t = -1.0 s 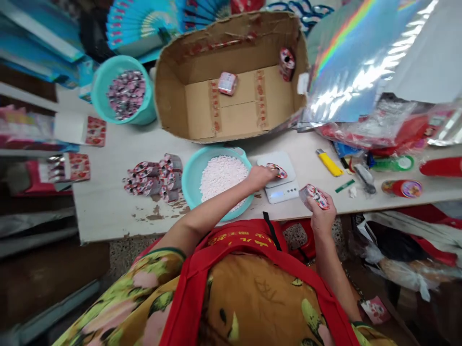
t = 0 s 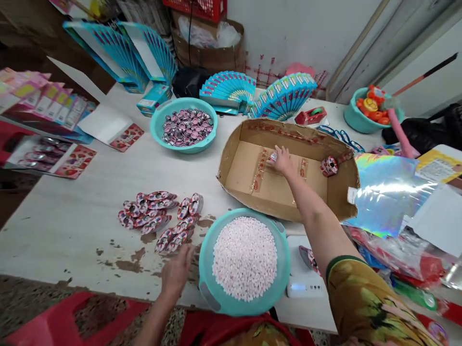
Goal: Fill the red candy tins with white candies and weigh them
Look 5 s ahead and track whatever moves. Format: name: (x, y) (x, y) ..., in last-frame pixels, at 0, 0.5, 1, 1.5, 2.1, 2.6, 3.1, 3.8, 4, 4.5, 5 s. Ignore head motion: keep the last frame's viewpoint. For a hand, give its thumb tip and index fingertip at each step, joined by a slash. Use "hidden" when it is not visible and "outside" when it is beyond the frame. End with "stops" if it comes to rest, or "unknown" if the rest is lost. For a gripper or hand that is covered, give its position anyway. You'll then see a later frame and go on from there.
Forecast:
red candy tin: (274, 158) (296, 197) (312, 277) (281, 265) (249, 255) (249, 254) (252, 257) (252, 271) (272, 291) (339, 320) (346, 321)
left hand: (193, 249)/(193, 250) (270, 271)/(266, 262) (238, 248)/(234, 251) (236, 233)/(239, 239) (236, 234)/(238, 243) (244, 232)/(241, 242) (256, 241)/(250, 247) (229, 230)/(230, 242) (250, 246)/(247, 248) (307, 262)/(306, 258) (304, 257)/(310, 258)
right hand: (268, 161)/(276, 151) (289, 202)/(292, 187) (305, 283)/(303, 257) (272, 273)/(275, 251) (244, 262)/(245, 248) (245, 262)/(245, 248) (246, 265)/(245, 251) (246, 280)/(246, 262) (266, 303)/(265, 280) (332, 324)/(332, 304) (337, 323)/(338, 304)

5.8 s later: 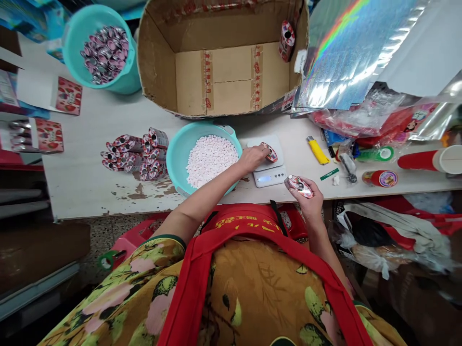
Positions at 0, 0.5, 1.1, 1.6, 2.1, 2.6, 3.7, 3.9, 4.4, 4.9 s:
red candy tin: (269, 153) (257, 147) (250, 170) (237, 175) (242, 176) (278, 185) (309, 190) (309, 191) (282, 156) (140, 126)
red candy tin: (300, 186) (289, 170) (271, 154) (271, 154) (271, 154) (271, 154) (271, 154) (271, 154) (220, 146) hidden
left hand: (264, 157)/(267, 156) (254, 151)/(254, 151) (241, 165)/(239, 169) (229, 150)/(237, 159) (231, 154)/(235, 160) (222, 153)/(224, 159) (265, 154)/(271, 152) (265, 150)/(268, 152) (219, 153)/(213, 155) unknown
right hand: (289, 190)/(297, 178) (281, 175)/(288, 163) (245, 180)/(250, 164) (237, 184)/(243, 176) (238, 181)/(243, 174) (270, 192)/(276, 179) (301, 193)/(309, 186) (301, 194)/(309, 187) (274, 163)/(282, 154) (301, 160)/(309, 154)

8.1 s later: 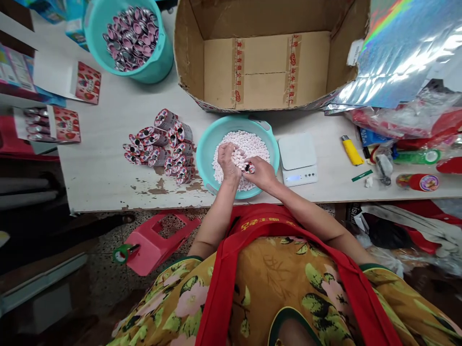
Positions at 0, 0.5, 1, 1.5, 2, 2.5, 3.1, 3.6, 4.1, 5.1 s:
red candy tin: (248, 167) (251, 162) (253, 161) (253, 161) (258, 163) (303, 148) stops
left hand: (233, 142)/(232, 149) (245, 136)/(241, 146) (243, 133)/(242, 147) (244, 131)/(242, 147) (237, 127)/(238, 145) (244, 154)/(242, 157) (239, 158)/(237, 159) (246, 164)/(244, 162) (281, 151)/(282, 151) (250, 171)/(247, 168)
right hand: (245, 173)/(244, 163) (249, 169)/(250, 163) (250, 168)/(250, 159) (248, 167)/(248, 158) (252, 167)/(251, 157) (298, 152)/(302, 142) (345, 172)/(348, 170) (340, 178)/(341, 176) (339, 181)/(340, 178) (341, 184)/(340, 182)

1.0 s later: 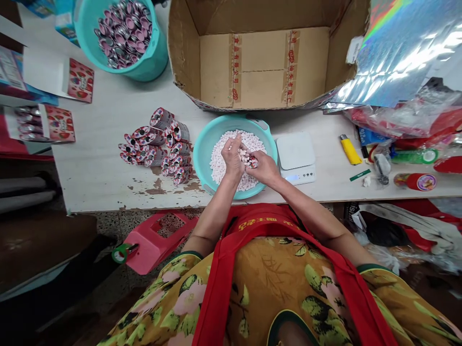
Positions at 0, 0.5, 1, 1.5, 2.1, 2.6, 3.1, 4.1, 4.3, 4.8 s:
red candy tin: (250, 161) (251, 161) (256, 162) (301, 147) stops
left hand: (240, 133)/(239, 146) (240, 130)/(239, 147) (233, 127)/(234, 145) (241, 154)/(239, 157) (236, 158)/(235, 159) (243, 164)/(242, 161) (279, 150)/(279, 151) (248, 170)/(245, 167) (244, 161)/(240, 162) (293, 151)/(295, 150)
right hand: (247, 167)/(247, 158) (245, 167)/(246, 158) (249, 167)/(248, 157) (296, 152)/(300, 141) (343, 171)/(346, 168) (338, 177)/(338, 175) (337, 180)/(337, 177) (339, 183)/(338, 181) (338, 181)/(337, 179) (340, 185)/(339, 183)

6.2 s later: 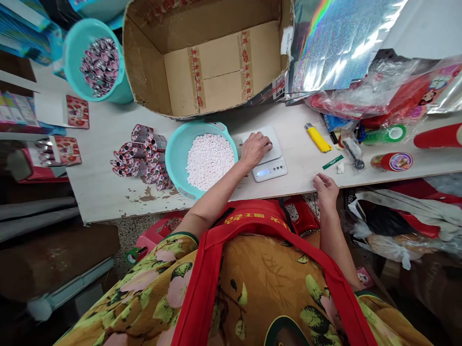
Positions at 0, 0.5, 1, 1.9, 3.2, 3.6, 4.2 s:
red candy tin: (262, 142) (262, 142) (261, 143) (178, 192) hidden hidden hidden
shallow open cardboard box: (209, 53) (209, 53) (209, 53) (208, 47) hidden (1, 264) (63, 296)
left hand: (271, 146)/(270, 147) (222, 153)/(223, 150) (229, 157)/(231, 156) (178, 193)/(171, 191) (163, 273)/(163, 271) unknown
right hand: (316, 177)/(319, 175) (300, 166)/(307, 160) (253, 150)/(261, 140) (248, 89)/(246, 96) unknown

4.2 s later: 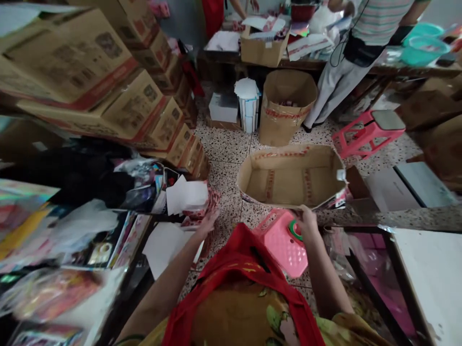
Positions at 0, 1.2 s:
shallow open cardboard box: (292, 178) (248, 133)
right hand: (297, 202)/(300, 204) (302, 109)/(302, 108)

